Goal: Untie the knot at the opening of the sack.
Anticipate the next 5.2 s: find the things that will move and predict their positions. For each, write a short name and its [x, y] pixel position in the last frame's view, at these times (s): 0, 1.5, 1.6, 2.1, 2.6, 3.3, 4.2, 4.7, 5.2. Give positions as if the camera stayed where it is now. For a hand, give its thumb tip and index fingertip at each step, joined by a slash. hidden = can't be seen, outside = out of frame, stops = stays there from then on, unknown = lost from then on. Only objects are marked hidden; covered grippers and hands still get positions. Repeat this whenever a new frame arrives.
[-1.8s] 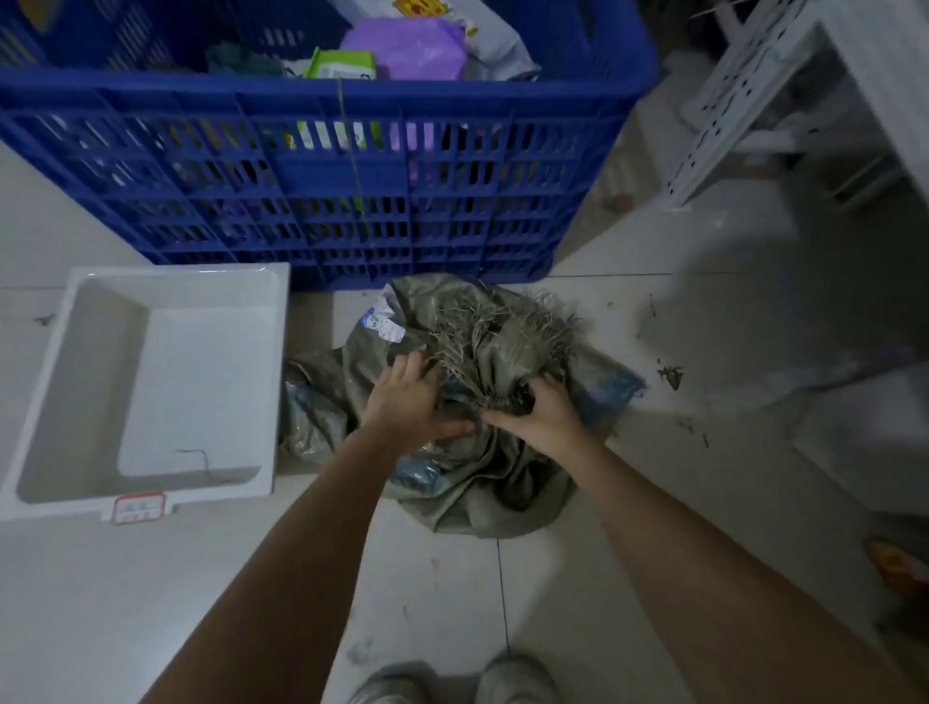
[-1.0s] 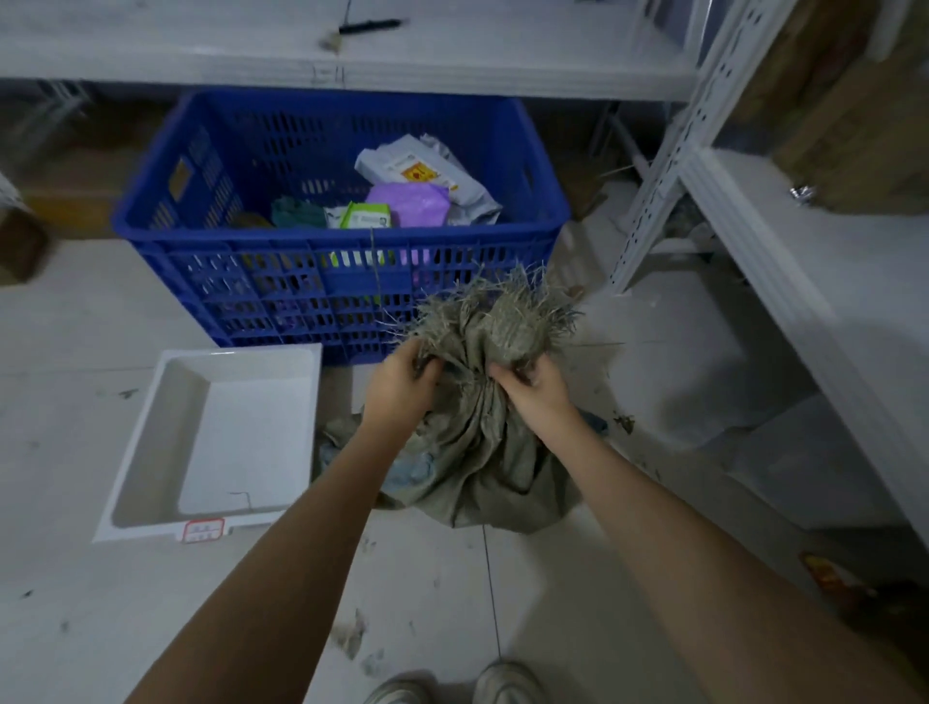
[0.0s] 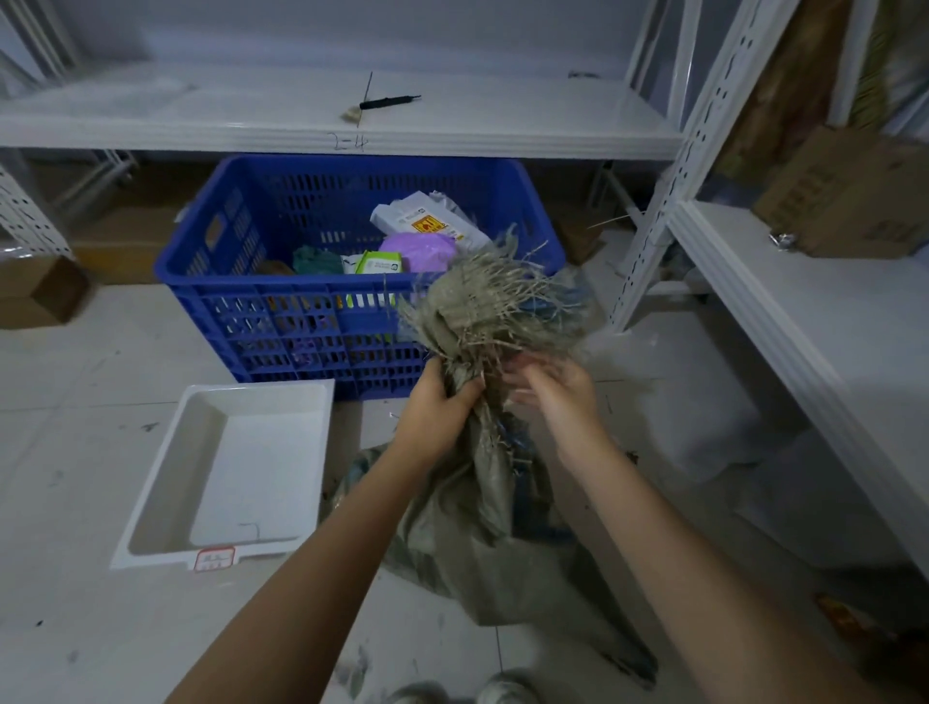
green woven sack with blue stripe: [491, 479] [469, 484] [469, 487] [460, 489] [458, 507] [461, 508] [469, 523] [473, 525] [477, 523]
left hand: [483, 372]/[461, 355] [469, 360]/[467, 357] [475, 372]/[468, 364] [455, 338]/[448, 352] [454, 348]/[431, 370] [462, 396]/[444, 395] [459, 407]/[457, 409] [455, 404]/[459, 403] [474, 398]/[473, 401]
right hand: [520, 366]/[519, 358] [473, 361]/[495, 342] [484, 361]/[496, 349] [481, 369]/[481, 371] [449, 384]/[450, 367] [473, 398]/[479, 398] [472, 409]/[473, 399] [478, 401]/[483, 401] [489, 404]/[492, 401]

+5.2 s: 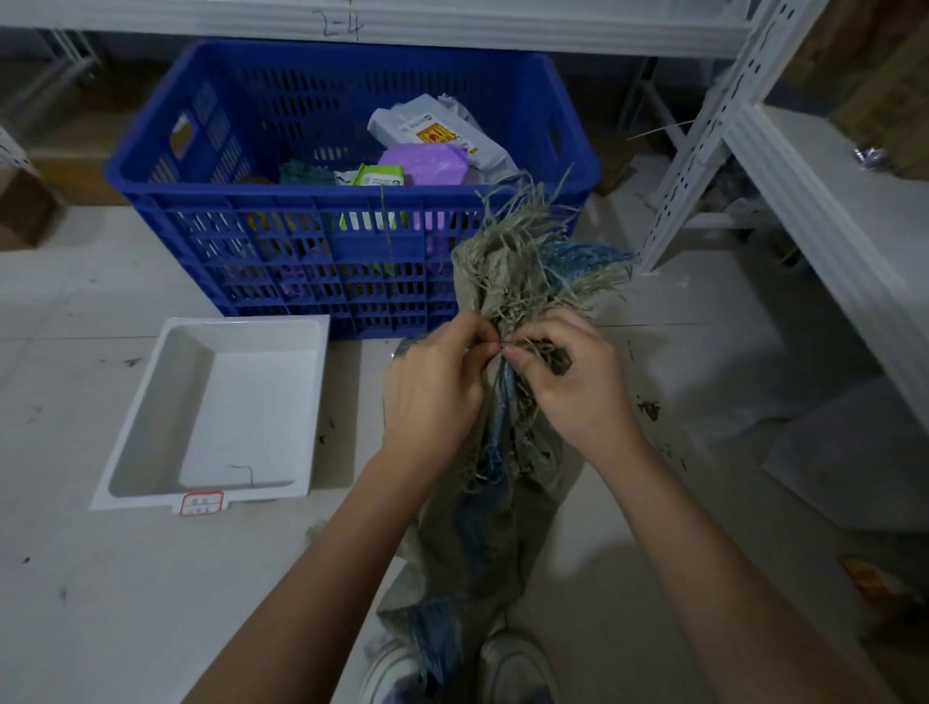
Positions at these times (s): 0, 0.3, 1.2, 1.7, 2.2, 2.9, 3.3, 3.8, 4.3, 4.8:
green woven sack with blue stripe: [486, 479] [485, 471] [485, 467] [485, 468] [476, 481] [460, 487] [452, 508] [439, 439] stops
thin white tie string: [501, 344] [497, 337] [496, 333] [478, 359] [418, 331] [308, 279] [397, 354] [288, 367] [250, 432] [241, 430]
left hand: [489, 335]/[487, 339] [487, 336]/[487, 332] [475, 322]/[472, 340] [440, 336]/[454, 353] [462, 335]/[476, 345] [283, 235]/[301, 246] [359, 325]/[372, 320] [256, 346]/[266, 349] [233, 438]/[234, 439] [215, 455]/[220, 459]
right hand: [506, 343]/[511, 340] [511, 335]/[514, 331] [533, 329]/[525, 324] [557, 342]/[569, 327] [492, 374]/[485, 353] [483, 389]/[479, 375] [449, 366]/[445, 399] [290, 342]/[281, 352] [261, 435]/[262, 426] [246, 453]/[248, 472]

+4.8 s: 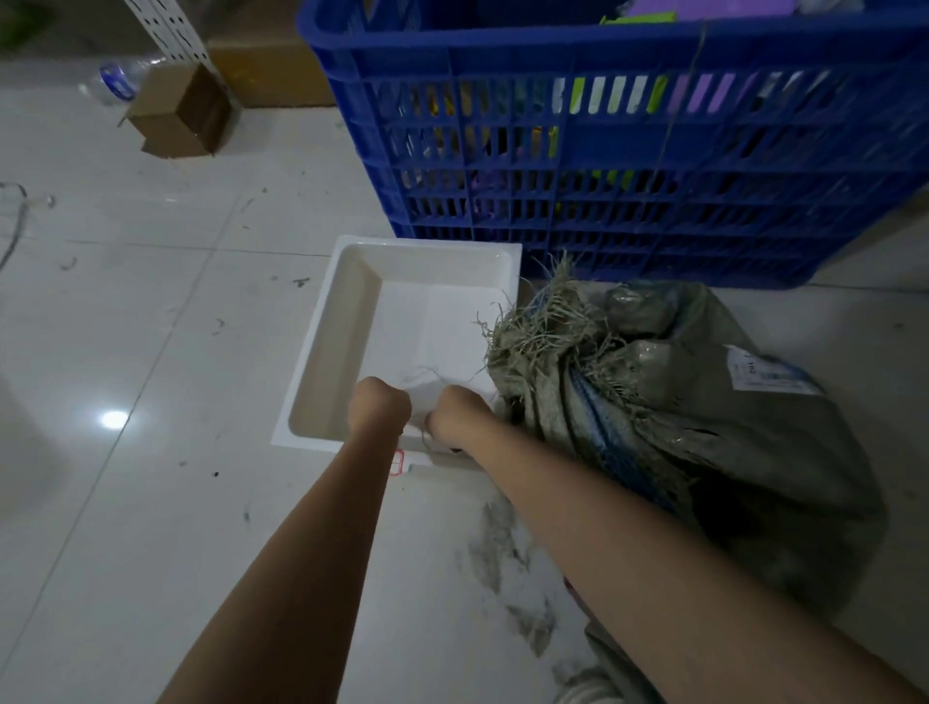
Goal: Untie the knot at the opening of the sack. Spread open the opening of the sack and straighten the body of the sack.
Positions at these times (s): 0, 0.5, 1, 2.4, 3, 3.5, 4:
green woven sack with blue stripe: [697, 443] [676, 492] [778, 510] outside hidden [893, 693] [918, 692]
thin white tie string: [418, 377] [479, 410] stops
left hand: [391, 402]/[394, 407] [574, 332]/[556, 365] [727, 298]/[646, 259] outside unknown
right hand: [432, 411]/[433, 433] [579, 306]/[590, 320] [736, 277]/[749, 230] outside unknown

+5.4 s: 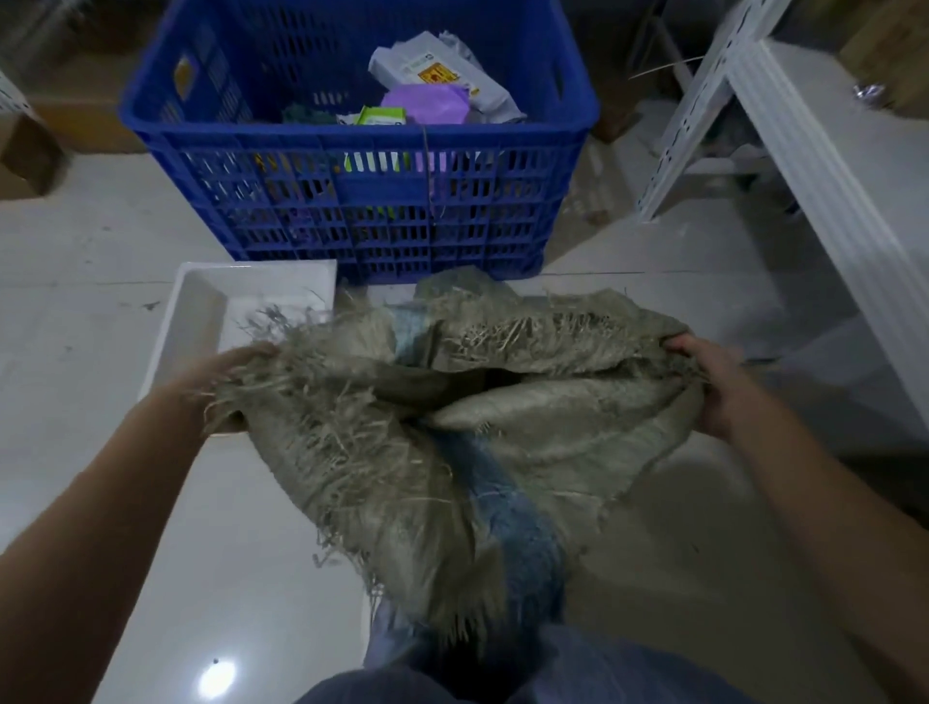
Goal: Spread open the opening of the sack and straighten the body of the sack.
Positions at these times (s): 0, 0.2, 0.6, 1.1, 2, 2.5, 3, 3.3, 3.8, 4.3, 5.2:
green woven sack with blue stripe: hidden [482, 426] [484, 431] [476, 448] [473, 433] [465, 428] [466, 408] [462, 401] [460, 266] [461, 387] [476, 379]

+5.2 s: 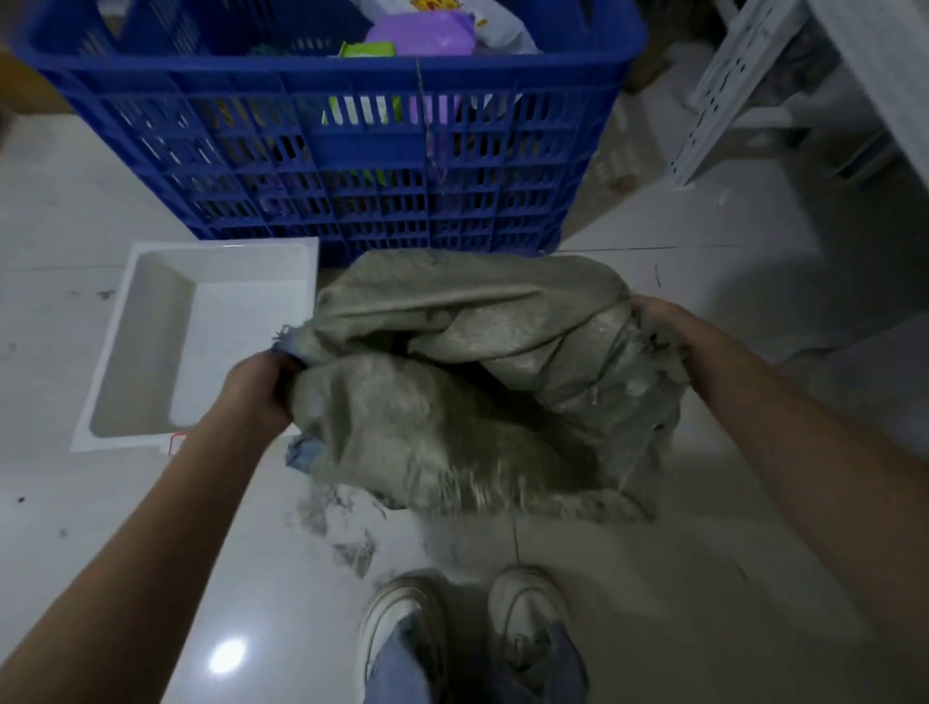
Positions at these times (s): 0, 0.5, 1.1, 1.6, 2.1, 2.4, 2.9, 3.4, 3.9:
green woven sack with blue stripe: [486, 385] [465, 420] [471, 418] [484, 432] [482, 429] [495, 377] [489, 394] [478, 393] [496, 366]
left hand: [297, 351]/[325, 343] [291, 354]/[308, 369] [330, 349]/[310, 320] [391, 304]/[373, 314] [442, 455]/[439, 410] [382, 446]/[398, 407] [448, 371]/[468, 338] [357, 348]/[396, 298] [407, 452]/[438, 358]
right hand: [617, 298]/[602, 320] [636, 302]/[635, 315] [553, 299]/[536, 303] [582, 315]/[584, 332] [533, 450]/[504, 379] [573, 394]/[564, 304] [486, 445]/[475, 395] [544, 476]/[512, 405] [537, 358]/[555, 281]

